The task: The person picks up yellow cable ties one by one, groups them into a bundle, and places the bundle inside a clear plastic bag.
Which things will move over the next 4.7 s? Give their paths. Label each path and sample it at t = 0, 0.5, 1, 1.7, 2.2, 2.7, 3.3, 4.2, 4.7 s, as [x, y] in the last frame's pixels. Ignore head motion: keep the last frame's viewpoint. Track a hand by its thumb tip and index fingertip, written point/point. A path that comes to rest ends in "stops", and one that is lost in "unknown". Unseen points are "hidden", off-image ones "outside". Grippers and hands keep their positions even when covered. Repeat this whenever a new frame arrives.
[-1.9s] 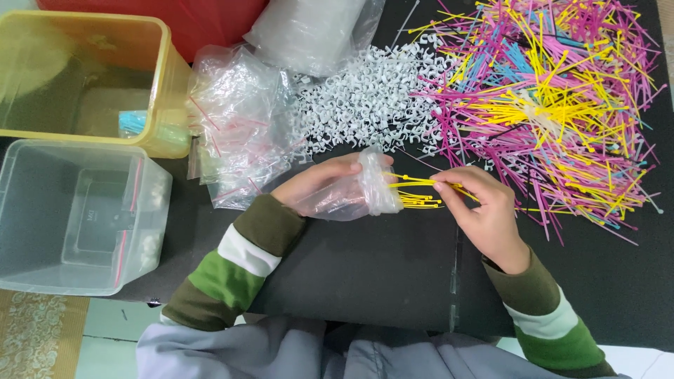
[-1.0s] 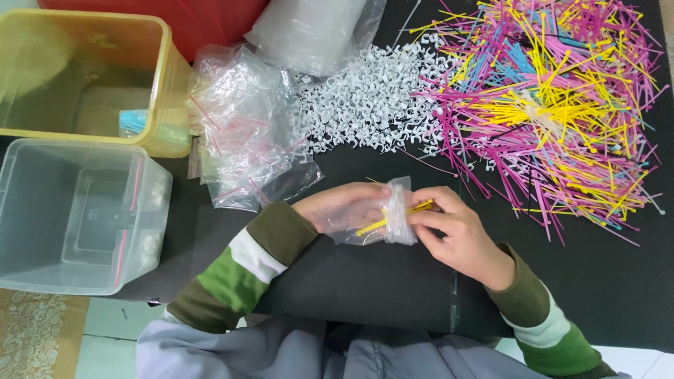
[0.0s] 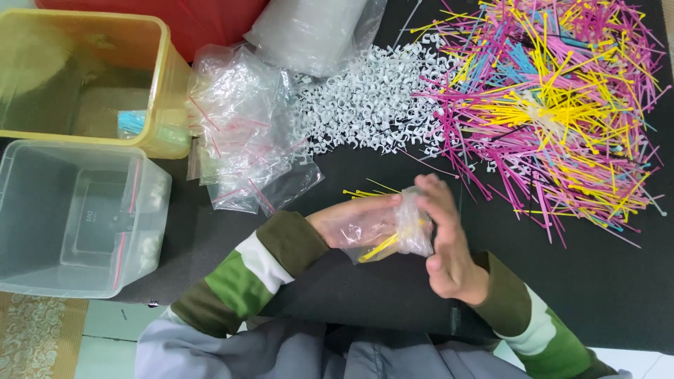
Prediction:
clear plastic bag: [388, 227] [336, 159] [333, 159] [366, 196] [385, 224] [353, 180] [333, 162] [371, 207] [367, 200]
bundle of yellow cable ties: [388, 241] [356, 178] [352, 177] [370, 203] [388, 236] [366, 195] [349, 173] [371, 213] [371, 209]
left hand: [409, 195]/[413, 214] [327, 117]/[352, 130] [327, 115]/[351, 127] [373, 163]/[393, 165] [397, 191]/[413, 197] [362, 131]/[387, 147] [324, 115]/[351, 125] [382, 184]/[399, 179] [378, 173]/[396, 172]
right hand: [440, 263]/[417, 194] [408, 202]/[408, 197] [417, 198]/[412, 194] [431, 191]/[427, 182] [426, 235]/[418, 187] [423, 201]/[415, 186] [415, 196]/[414, 195] [422, 200]/[417, 198] [438, 191]/[433, 188]

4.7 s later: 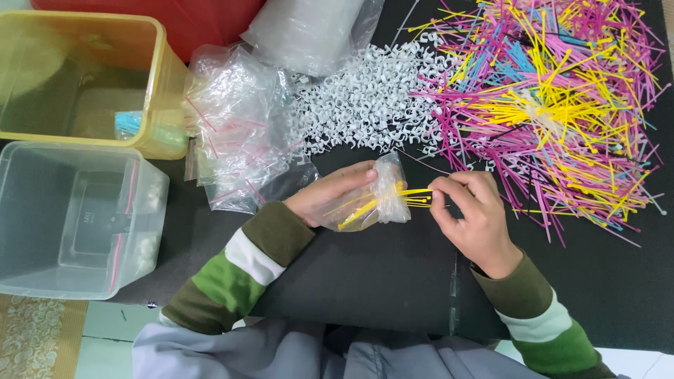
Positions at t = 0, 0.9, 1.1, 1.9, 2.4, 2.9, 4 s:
clear plastic bag: [366, 197] [374, 200] [348, 170] [340, 158] [353, 180] [360, 189] [380, 218]
bundle of yellow cable ties: [371, 205] [377, 215] [364, 185] [353, 174] [360, 190] [365, 198] [379, 229]
left hand: [378, 169]/[396, 169] [385, 147]/[411, 175] [337, 128]/[375, 130] [329, 120]/[361, 118] [356, 150]/[380, 141] [369, 156]/[391, 150] [400, 184]/[420, 191]
right hand: [438, 187]/[433, 184] [443, 216]/[444, 166] [419, 200]/[419, 182] [450, 177]/[448, 174] [471, 168]/[470, 166] [455, 190]/[453, 196] [417, 246]/[412, 188]

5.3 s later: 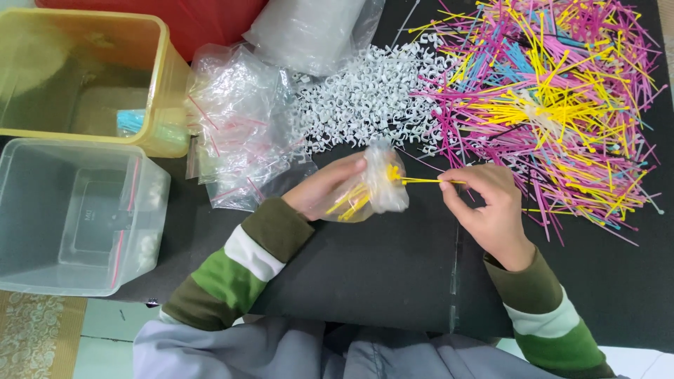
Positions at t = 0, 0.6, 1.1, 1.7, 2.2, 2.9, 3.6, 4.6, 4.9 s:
clear plastic bag: [363, 186] [384, 216] [381, 207] [400, 176] [399, 184] [403, 194] [406, 198] [392, 189] [391, 184]
bundle of yellow cable ties: [365, 196] [382, 224] [379, 221] [395, 189] [399, 190] [395, 205] [398, 200] [387, 193] [382, 184]
left hand: [369, 158]/[392, 157] [402, 189]/[419, 190] [386, 223]/[421, 202] [384, 180]/[399, 165] [387, 186]/[398, 180] [394, 184]/[408, 181] [400, 203]/[408, 183] [399, 199]/[405, 190] [387, 188]/[394, 188]
right hand: [443, 180]/[442, 178] [430, 235]/[420, 194] [400, 230]/[411, 198] [463, 184]/[445, 174] [426, 205]/[422, 192] [431, 204]/[425, 200] [426, 201]/[426, 193] [409, 212]/[412, 197] [433, 194]/[421, 192]

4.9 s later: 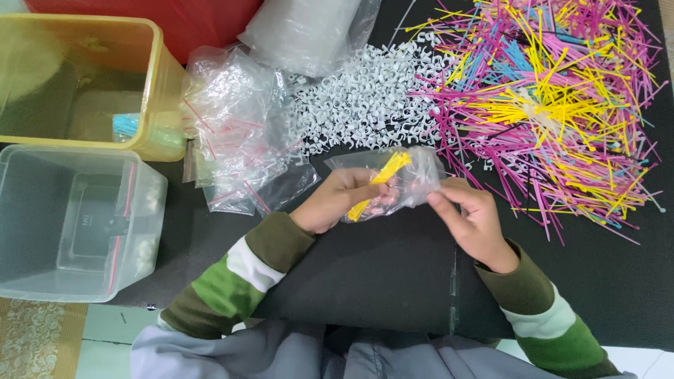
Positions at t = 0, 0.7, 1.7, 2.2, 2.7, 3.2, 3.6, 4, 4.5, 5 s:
clear plastic bag: [388, 184] [418, 180] [402, 220] [391, 225] [380, 229] [384, 229] [387, 228] [395, 228] [411, 157] [404, 190]
bundle of yellow cable ties: [379, 184] [364, 178] [346, 221] [347, 224] [347, 226] [349, 228] [350, 230] [332, 261] [380, 217] [389, 227]
left hand: [384, 187]/[391, 188] [372, 180]/[377, 190] [338, 239]/[337, 207] [353, 256]/[363, 223] [349, 251]/[346, 210] [355, 256]/[346, 212] [366, 244]/[351, 204] [381, 213]/[380, 201] [385, 175]/[378, 156] [383, 206]/[384, 192]
right hand: [429, 194]/[418, 191] [522, 157]/[494, 151] [468, 218]/[449, 178] [467, 227]/[450, 180] [373, 256]/[376, 206] [402, 231]/[398, 189] [415, 226]/[415, 182] [452, 209]/[458, 173] [426, 192]/[411, 175] [424, 184]/[410, 171]

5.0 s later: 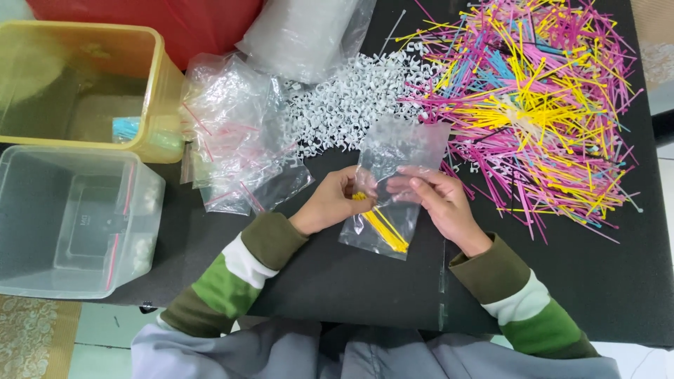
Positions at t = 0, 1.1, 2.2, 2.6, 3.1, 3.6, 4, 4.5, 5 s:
clear plastic bag: [394, 187] [384, 216] [385, 232] [388, 233] [389, 228] [389, 225] [388, 216] stops
bundle of yellow cable ties: [380, 223] [379, 263] [383, 255] [387, 252] [387, 249] [388, 239] [385, 230] [387, 233] [388, 222]
left hand: [374, 204]/[375, 190] [361, 173]/[370, 157] [364, 185]/[367, 172] [358, 186]/[369, 193] [365, 190]/[373, 178] [359, 187]/[365, 184] [371, 191]/[370, 163] [372, 188]/[372, 175] [367, 197]/[369, 179]
right hand: [413, 181]/[399, 169] [418, 184]/[417, 168] [419, 191]/[418, 182] [429, 187]/[415, 194] [414, 198]/[417, 175] [423, 192]/[410, 195] [412, 195]/[413, 170] [415, 194]/[410, 182] [413, 202]/[407, 180]

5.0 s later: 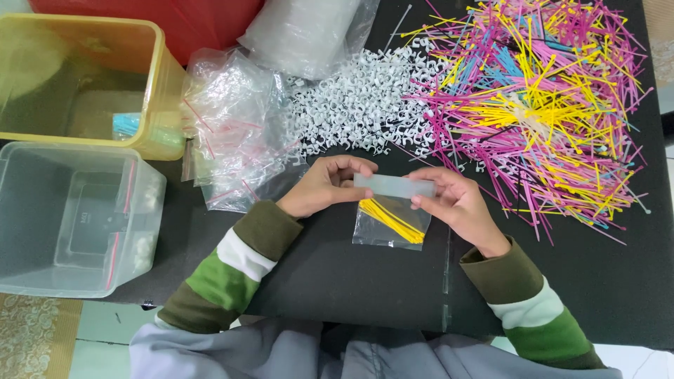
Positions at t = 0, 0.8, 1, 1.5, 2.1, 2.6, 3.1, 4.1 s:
clear plastic bag: [392, 211] [387, 207] [389, 203] [391, 193] [392, 194] [401, 185] [392, 179] [361, 220]
bundle of yellow cable ties: [391, 221] [386, 213] [389, 209] [399, 203] [394, 205] [401, 194] [390, 166] [364, 221]
left hand: [370, 196]/[371, 177] [367, 183]/[369, 161] [368, 187]/[373, 168] [354, 166]/[382, 160] [376, 187]/[376, 154] [372, 178]/[361, 140] [381, 194]/[390, 162] [356, 223]/[353, 206]
right hand: [416, 201]/[410, 179] [415, 196]/[411, 187] [415, 196]/[408, 193] [416, 199]/[412, 182] [408, 201]/[414, 166] [429, 188]/[427, 162] [372, 233]/[383, 184] [393, 208]/[386, 195]

